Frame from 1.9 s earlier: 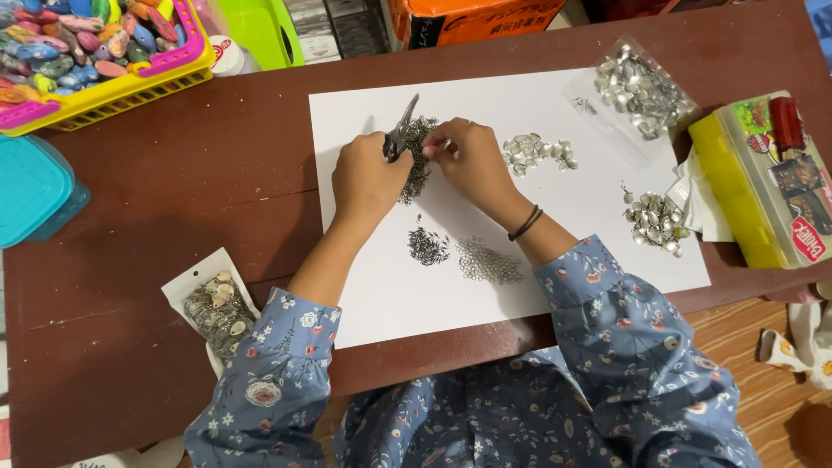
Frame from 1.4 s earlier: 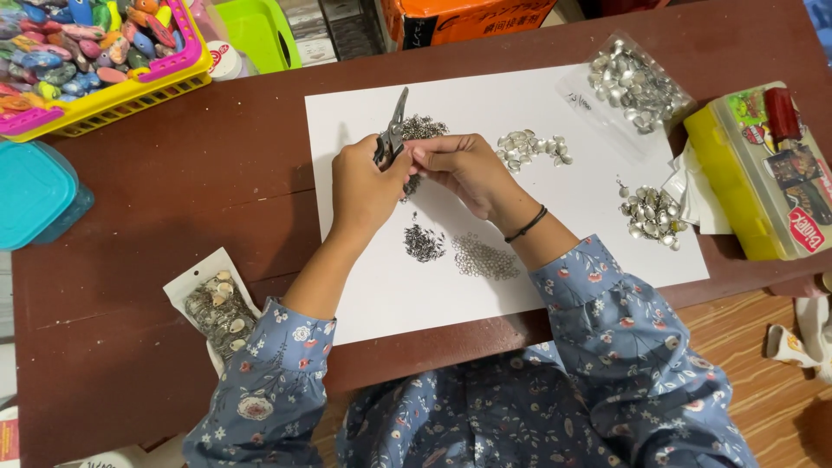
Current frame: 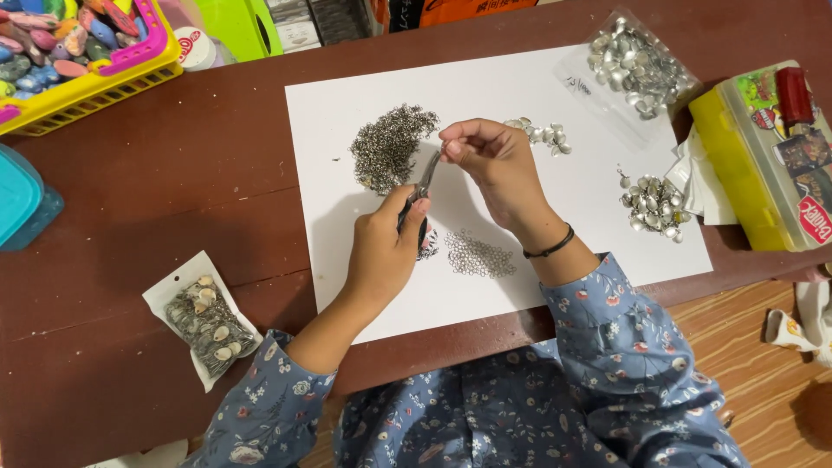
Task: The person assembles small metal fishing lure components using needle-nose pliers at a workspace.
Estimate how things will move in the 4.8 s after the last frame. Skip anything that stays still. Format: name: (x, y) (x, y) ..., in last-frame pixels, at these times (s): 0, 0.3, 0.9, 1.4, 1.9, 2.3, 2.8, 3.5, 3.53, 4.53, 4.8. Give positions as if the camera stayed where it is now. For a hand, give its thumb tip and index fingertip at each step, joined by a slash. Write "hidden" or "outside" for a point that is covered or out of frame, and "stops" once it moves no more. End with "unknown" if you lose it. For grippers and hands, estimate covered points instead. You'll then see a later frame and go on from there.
tiny metal swivel with ring: (442, 147) (439, 150) (433, 154) (426, 155) (431, 160) (432, 163) (432, 165) stops
left hand: (423, 201)/(430, 198) (418, 201)/(424, 194) (411, 199)/(420, 202) (411, 200)/(422, 207) (413, 199)/(424, 211) (413, 203)/(422, 213) (413, 203)/(423, 225) (418, 205)/(426, 211) (418, 205)/(426, 211) (416, 208)/(425, 227) (419, 212)/(423, 222)
right hand: (444, 148)/(444, 135) (439, 152)/(441, 141) (433, 159)/(437, 148) (431, 162)/(431, 153) (432, 164)/(431, 158) (433, 165)/(435, 162) (431, 167)/(433, 165) (436, 164)/(435, 164) (435, 165)/(435, 165) (470, 141)/(469, 138) (507, 167)/(517, 116)

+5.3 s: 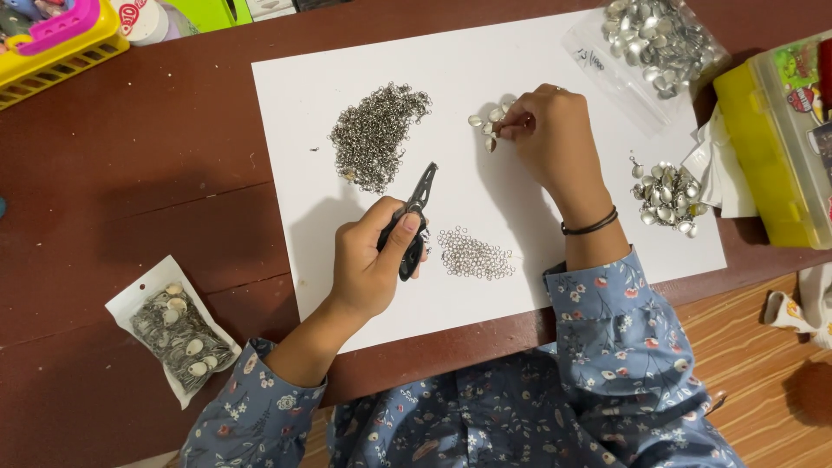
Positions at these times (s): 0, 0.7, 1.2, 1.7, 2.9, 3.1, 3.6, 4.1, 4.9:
black-handled needle-nose pliers: (412, 214) (410, 214) (410, 215) (406, 213) (415, 233) (416, 234) (416, 241) (414, 246) (402, 227)
tiny metal swivel with ring: (435, 165) (435, 166) (436, 166) (431, 163) (443, 189) (445, 190) (448, 195) (449, 201) hidden
left hand: (417, 220)/(420, 231) (417, 219)/(418, 231) (416, 220)/(419, 232) (413, 218)/(416, 229) (412, 231)/(420, 260) (412, 232)/(423, 263) (414, 236)/(421, 266) (411, 242)/(418, 269) (402, 226)/(403, 254)
right hand: (507, 132)/(504, 123) (497, 117)/(480, 111) (501, 121)/(493, 113) (507, 117)/(492, 106) (461, 180)/(463, 200) (464, 182)/(463, 203) (469, 183)/(466, 203) (466, 190)/(468, 210) (440, 180)/(444, 168)

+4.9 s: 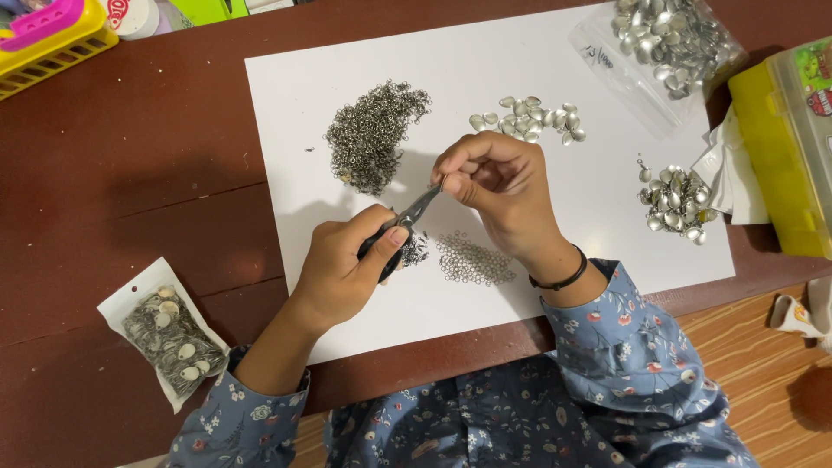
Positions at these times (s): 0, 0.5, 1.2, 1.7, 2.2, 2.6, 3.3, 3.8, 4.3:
black-handled needle-nose pliers: (399, 225) (400, 215) (405, 211) (406, 212) (406, 210) (407, 210) (388, 215) (386, 216) (379, 224)
left hand: (399, 224)/(400, 253) (381, 218)/(395, 204) (396, 223)/(400, 217) (400, 222)/(400, 220) (402, 219)/(398, 219) (400, 221)/(397, 217) (346, 231)/(369, 220) (331, 236)/(362, 216) (360, 236)/(366, 239)
right hand: (439, 177)/(444, 165) (444, 179)/(450, 168) (448, 169)/(451, 157) (447, 168)/(450, 156) (447, 165)/(453, 154) (447, 162)/(451, 151) (431, 185)/(425, 179) (429, 187)/(422, 184) (427, 190)/(420, 187)

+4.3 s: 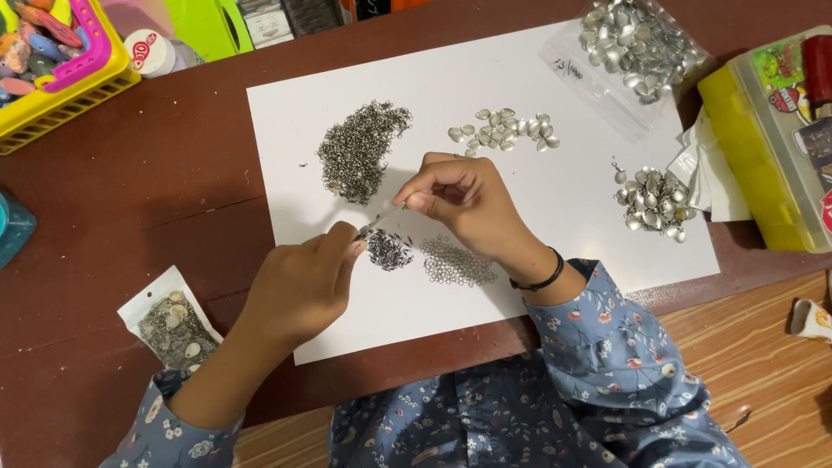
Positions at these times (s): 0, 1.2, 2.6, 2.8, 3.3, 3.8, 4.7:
black-handled needle-nose pliers: (361, 234) (419, 198) (369, 148) (368, 146) (363, 153) (377, 161) (382, 210)
left hand: (343, 245)/(350, 248) (437, 209)/(421, 224) (375, 167)/(361, 161) (368, 162)/(360, 166) (373, 159)/(350, 196) (390, 185)/(361, 167) (382, 214)/(395, 214)
right hand: (405, 201)/(398, 198) (445, 202)/(444, 195) (405, 171)/(398, 151) (402, 161)/(393, 152) (382, 152)/(372, 145) (398, 179)/(395, 172) (418, 164)/(422, 153)

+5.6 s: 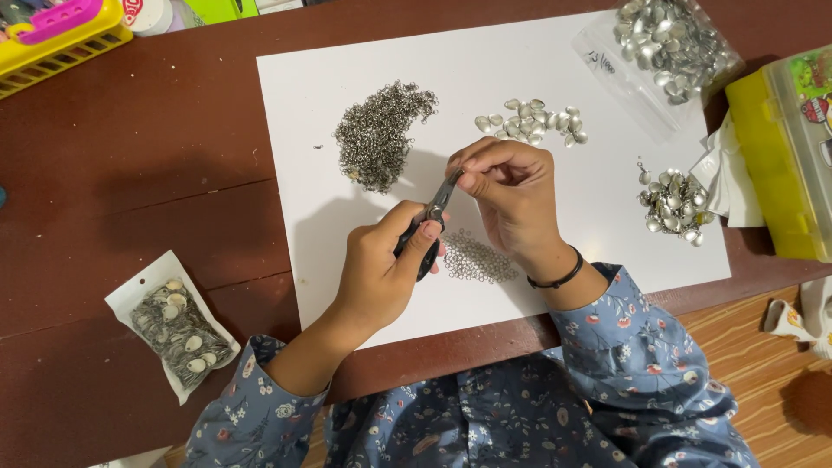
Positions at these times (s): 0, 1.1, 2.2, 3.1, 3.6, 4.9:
black-handled needle-nose pliers: (430, 216) (422, 212) (426, 215) (426, 214) (426, 214) (414, 212)
left hand: (432, 219)/(447, 231) (422, 215)/(422, 228) (427, 216)/(432, 241) (427, 215)/(430, 242) (426, 218)/(431, 241) (422, 218)/(416, 237)
right hand: (457, 177)/(471, 170) (454, 175)/(458, 166) (448, 176)/(451, 169) (446, 183)/(449, 174) (449, 180)/(454, 173) (511, 136)/(522, 108)

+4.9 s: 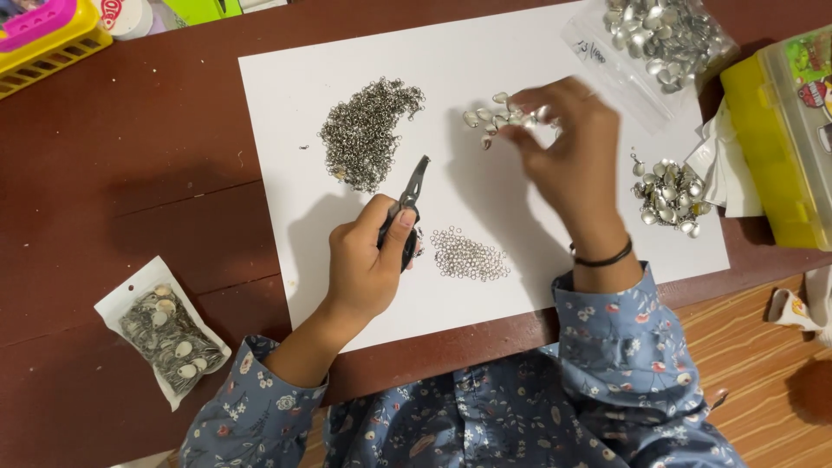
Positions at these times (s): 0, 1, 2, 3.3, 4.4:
black-handled needle-nose pliers: (404, 209) (408, 211) (408, 210) (421, 247) (420, 248)
left hand: (413, 215)/(407, 234) (416, 216)/(409, 238) (408, 211)/(413, 240) (418, 245)/(418, 281) (417, 245)/(420, 276)
right hand: (502, 130)/(511, 101) (512, 125)/(504, 121) (472, 142)/(479, 144) (469, 200)/(472, 217) (470, 201)/(473, 219)

